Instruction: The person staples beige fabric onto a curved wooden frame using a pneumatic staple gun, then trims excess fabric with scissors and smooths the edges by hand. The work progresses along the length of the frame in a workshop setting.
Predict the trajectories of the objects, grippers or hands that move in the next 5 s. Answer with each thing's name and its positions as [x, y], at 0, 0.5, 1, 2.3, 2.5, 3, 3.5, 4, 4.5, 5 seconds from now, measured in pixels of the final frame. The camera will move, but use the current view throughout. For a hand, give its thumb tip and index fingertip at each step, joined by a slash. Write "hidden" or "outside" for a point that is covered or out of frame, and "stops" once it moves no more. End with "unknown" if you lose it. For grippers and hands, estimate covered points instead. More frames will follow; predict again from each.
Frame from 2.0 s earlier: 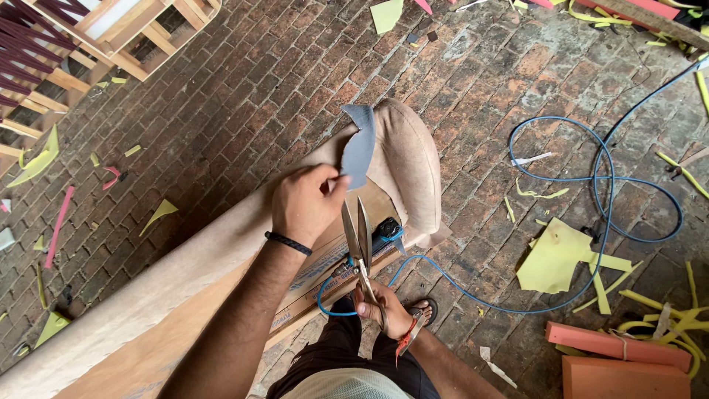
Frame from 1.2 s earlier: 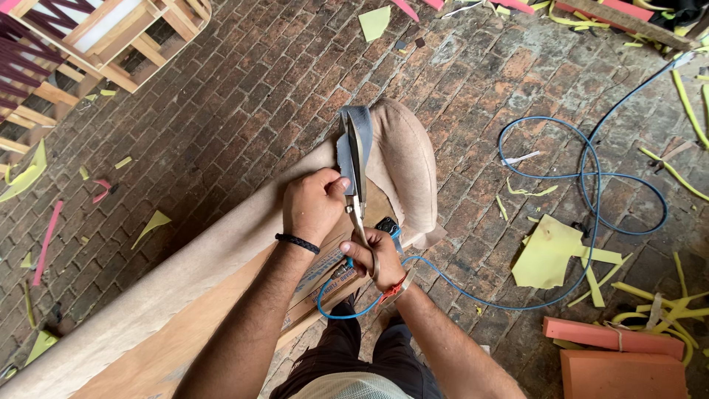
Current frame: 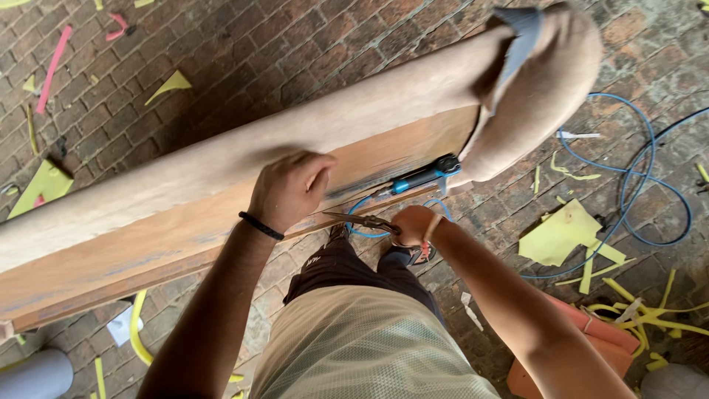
metal scissors with brass handles: [368, 222] [309, 222] [308, 226] [339, 233] stops
beige upholstery fabric: [443, 89] [443, 89] [443, 89] [482, 94] [486, 94] [468, 98] [455, 97] [440, 99] [429, 101] [425, 117]
left hand: [325, 170]/[330, 161] [290, 142]/[258, 115] [289, 151]/[259, 123] [555, 41]/[566, 29] [567, 43]/[576, 31] [536, 72]/[552, 73] [542, 65]/[548, 62] [512, 92]/[522, 88] [516, 92]/[522, 80] [497, 105]/[500, 96]
right hand: [396, 242]/[399, 234] [331, 222]/[327, 216] [325, 224]/[321, 216] [524, 122]/[537, 108] [517, 110]/[541, 97] [500, 113]/[527, 104] [491, 104]/[520, 104] [492, 110]/[505, 104] [489, 108]/[492, 113] [486, 142]/[491, 141]

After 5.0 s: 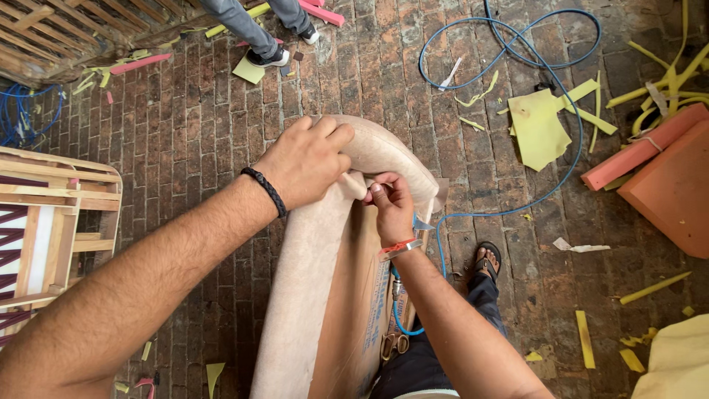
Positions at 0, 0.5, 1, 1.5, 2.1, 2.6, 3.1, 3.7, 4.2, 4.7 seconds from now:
beige upholstery fabric: [339, 199] [337, 194] [320, 169] [314, 167] [313, 160] [314, 155] [315, 158] [325, 160] [339, 180] [338, 185]
left hand: [334, 173]/[328, 168] [341, 160]/[335, 165] [315, 141]/[323, 127] [316, 134]/[316, 126] [312, 133]/[313, 119] [308, 121]/[303, 115] [293, 116]/[301, 122] [314, 114]/[315, 116] [337, 166]/[305, 112] [341, 159]/[300, 105]
right hand: [373, 180]/[374, 175] [350, 175]/[347, 180] [332, 171]/[342, 156] [326, 147]/[330, 144] [325, 147]/[331, 136] [325, 147]/[335, 141] [325, 150]/[348, 149] [345, 174]/[361, 170] [357, 171]/[370, 180] [357, 164]/[375, 177]

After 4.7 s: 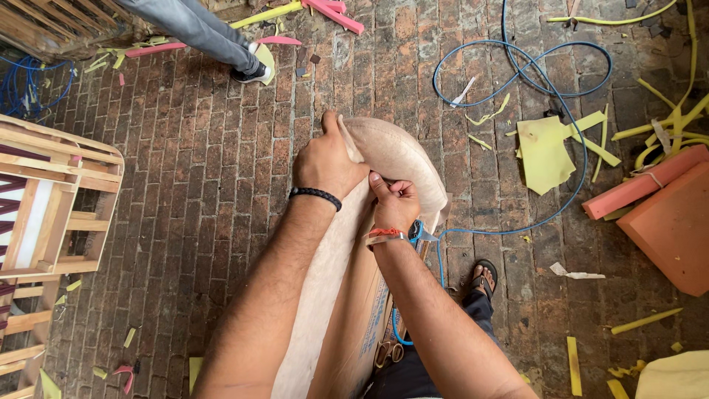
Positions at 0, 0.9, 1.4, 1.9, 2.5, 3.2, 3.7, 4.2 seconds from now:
blue pneumatic staple gun: [415, 233] [415, 233] [415, 233] [415, 233] [406, 242] [424, 205] [413, 186] [416, 200]
left hand: [362, 166]/[329, 110] [356, 161]/[331, 106] [360, 163]/[330, 109] [357, 160]/[320, 110] [355, 163]/[322, 124] stops
right hand: [376, 172]/[392, 187] [354, 175]/[362, 161] [367, 167]/[354, 159] [370, 172]/[367, 176] [395, 247]/[417, 237] [418, 228]/[417, 217] [400, 201]/[397, 195] [405, 218]/[401, 206]

